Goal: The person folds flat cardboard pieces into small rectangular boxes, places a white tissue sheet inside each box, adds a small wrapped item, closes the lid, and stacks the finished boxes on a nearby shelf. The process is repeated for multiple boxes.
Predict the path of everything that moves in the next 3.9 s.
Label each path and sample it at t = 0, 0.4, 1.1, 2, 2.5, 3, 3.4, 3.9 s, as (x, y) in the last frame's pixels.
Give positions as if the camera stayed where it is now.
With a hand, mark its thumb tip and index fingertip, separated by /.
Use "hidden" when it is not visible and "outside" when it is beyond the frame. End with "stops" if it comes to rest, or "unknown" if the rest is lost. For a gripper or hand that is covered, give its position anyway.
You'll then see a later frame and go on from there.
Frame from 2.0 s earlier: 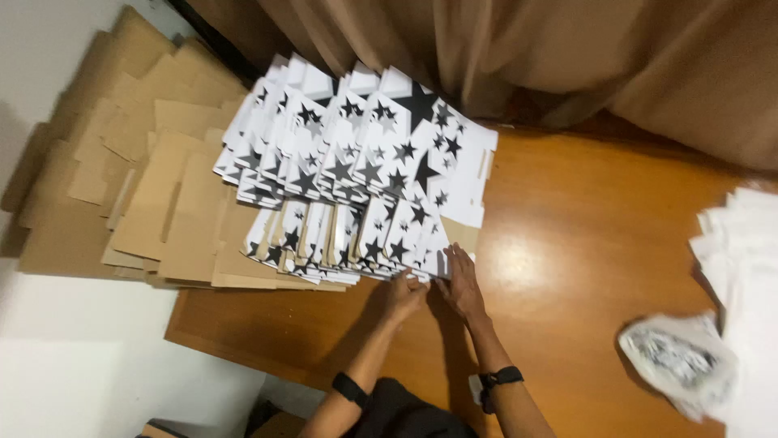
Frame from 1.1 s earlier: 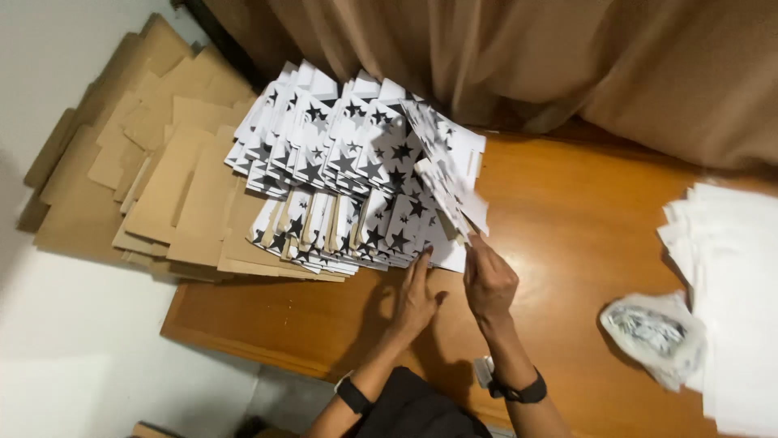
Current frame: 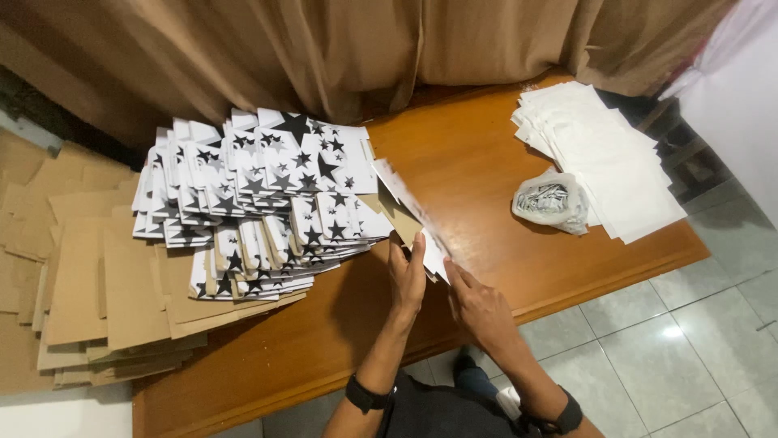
star-patterned cardboard box: (413, 221) (483, 240) (507, 217) (486, 207) stops
left hand: (419, 236)/(412, 224) (441, 234)/(426, 216) (462, 233)/(445, 214) (451, 224)/(437, 202) (470, 223)/(451, 198) (487, 223)/(472, 195) (506, 238)/(483, 204) (488, 255)/(482, 208)
right hand: (450, 292)/(447, 258) (519, 245)/(517, 229) (544, 194)/(536, 189) (507, 184)/(514, 167) (495, 219)/(515, 196) (487, 265)/(504, 209) (492, 266)/(503, 211) (495, 272)/(502, 212)

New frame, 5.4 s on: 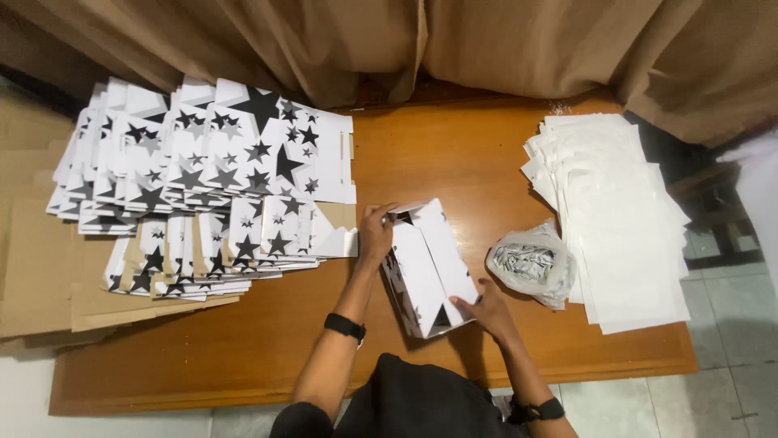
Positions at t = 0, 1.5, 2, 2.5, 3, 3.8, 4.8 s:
left hand: (389, 220)/(397, 205) (379, 307)/(380, 277) (381, 308)/(386, 280) (377, 310)/(381, 279) (378, 310)/(380, 278) (379, 312)/(388, 284) (377, 313)/(389, 285)
right hand: (454, 299)/(484, 280) (454, 314)/(458, 270) (463, 317)/(453, 277) (464, 320)/(455, 279) (471, 318)/(461, 282) (456, 316)/(453, 281) (457, 316)/(454, 283)

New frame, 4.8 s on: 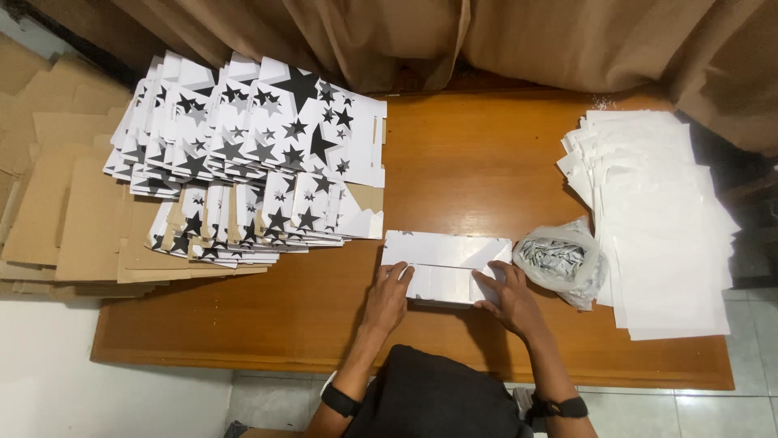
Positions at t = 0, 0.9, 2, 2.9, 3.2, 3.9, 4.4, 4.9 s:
star-patterned cardboard box: (445, 268) (444, 268) (459, 218) (447, 259) (451, 256) (447, 261) (452, 263) (454, 267)
left hand: (396, 295)/(410, 268) (410, 299)/(409, 270) (407, 261)/(370, 233) (400, 280)/(377, 266) (398, 285)/(385, 278) (422, 283)/(424, 288) (407, 229)/(388, 209) (407, 279)/(388, 257)
right hand: (476, 305)/(475, 272) (479, 295)/(475, 273) (531, 256)/(531, 261) (483, 300)/(505, 273) (485, 276)/(526, 248) (464, 297)/(488, 262) (483, 299)/(494, 303) (510, 276)/(528, 266)

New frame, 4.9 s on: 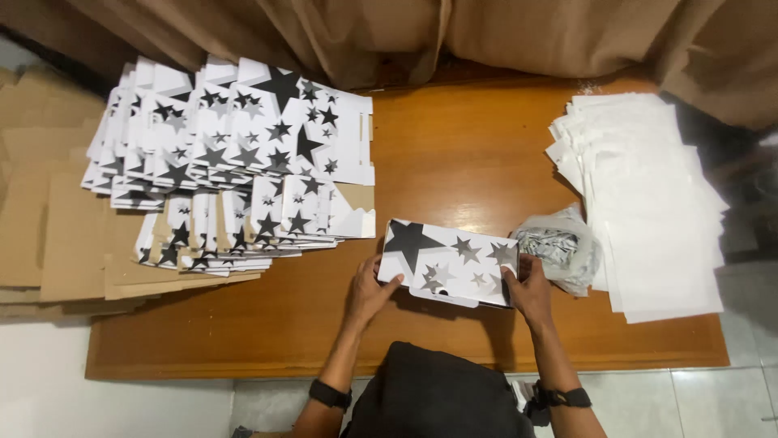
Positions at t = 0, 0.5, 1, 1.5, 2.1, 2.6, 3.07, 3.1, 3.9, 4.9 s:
star-patterned cardboard box: (447, 263) (443, 264) (442, 264) (443, 256) (441, 268) (440, 278) (441, 260) stops
left hand: (401, 277)/(381, 255) (401, 287)/(376, 268) (389, 277)/(377, 268) (373, 244)/(370, 230) (375, 282)/(363, 256) (381, 292)/(372, 256) (399, 271)/(378, 238) (399, 270)/(378, 237) (394, 307)/(377, 281) (397, 303)/(382, 283)
right hand: (503, 268)/(521, 258) (497, 274)/(514, 276) (509, 271)/(513, 271) (517, 266)/(513, 241) (508, 266)/(501, 251) (500, 263)/(509, 249) (491, 279)/(499, 239) (492, 281)/(499, 240) (488, 288)/(503, 256) (475, 300)/(501, 267)

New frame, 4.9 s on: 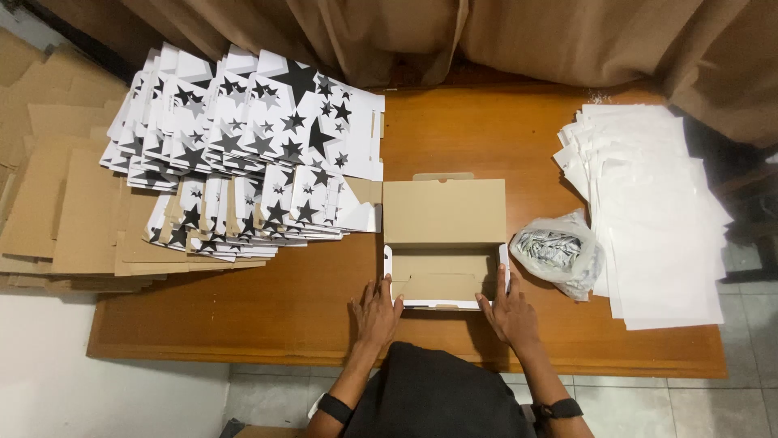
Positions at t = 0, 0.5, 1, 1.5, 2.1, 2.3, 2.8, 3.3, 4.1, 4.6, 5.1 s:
white tissue sheet: (663, 245) (663, 245) (663, 245) (663, 245) (662, 249) (658, 255) (693, 276) (641, 327) (454, 306) (441, 281) (443, 269)
left hand: (400, 295)/(387, 276) (421, 289)/(397, 263) (545, 299)/(533, 287) (621, 295)/(606, 282) (623, 295)/(601, 275) (624, 298)/(609, 276) (662, 292)/(680, 274) (560, 323)/(598, 281) (379, 287)/(368, 272) (376, 279)/(372, 274) (379, 274)/(374, 272)
right hand: (478, 296)/(506, 265) (511, 295)/(530, 267) (608, 305)/(626, 283) (662, 299)/(673, 281) (669, 289)/(681, 275) (662, 295)/(673, 277) (695, 285)/(721, 270) (631, 306)/(689, 242) (520, 270)/(524, 261) (505, 260)/(539, 222) (505, 256)/(534, 228)

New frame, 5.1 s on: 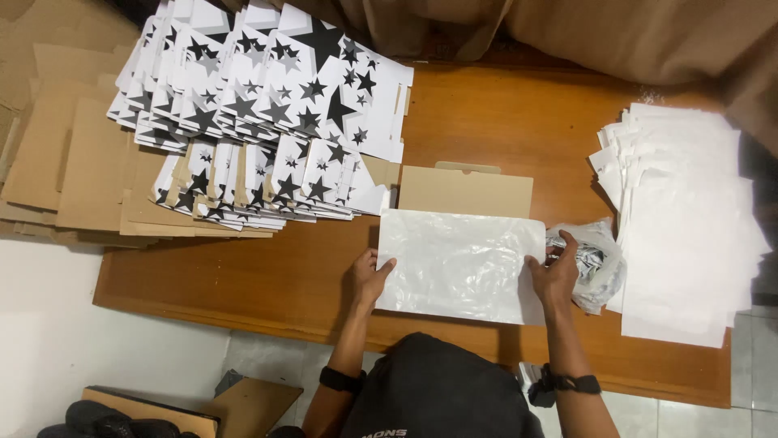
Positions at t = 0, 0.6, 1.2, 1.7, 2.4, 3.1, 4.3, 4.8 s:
white tissue sheet: (461, 265) (464, 268) (459, 264) (453, 269) (450, 272) (453, 275) (444, 268) (444, 268)
left hand: (394, 262)/(389, 259) (395, 258)/(382, 243) (431, 284)/(433, 251) (420, 275)/(430, 245) (413, 275)/(430, 243) (414, 279)/(435, 248) (487, 282)/(485, 262) (565, 280)/(561, 268)
right hand: (527, 259)/(562, 233) (525, 264)/(549, 237) (480, 290)/(470, 255) (468, 289)/(474, 246) (470, 287)/(475, 247) (482, 277)/(478, 249) (507, 278)/(508, 259) (587, 280)/(583, 266)

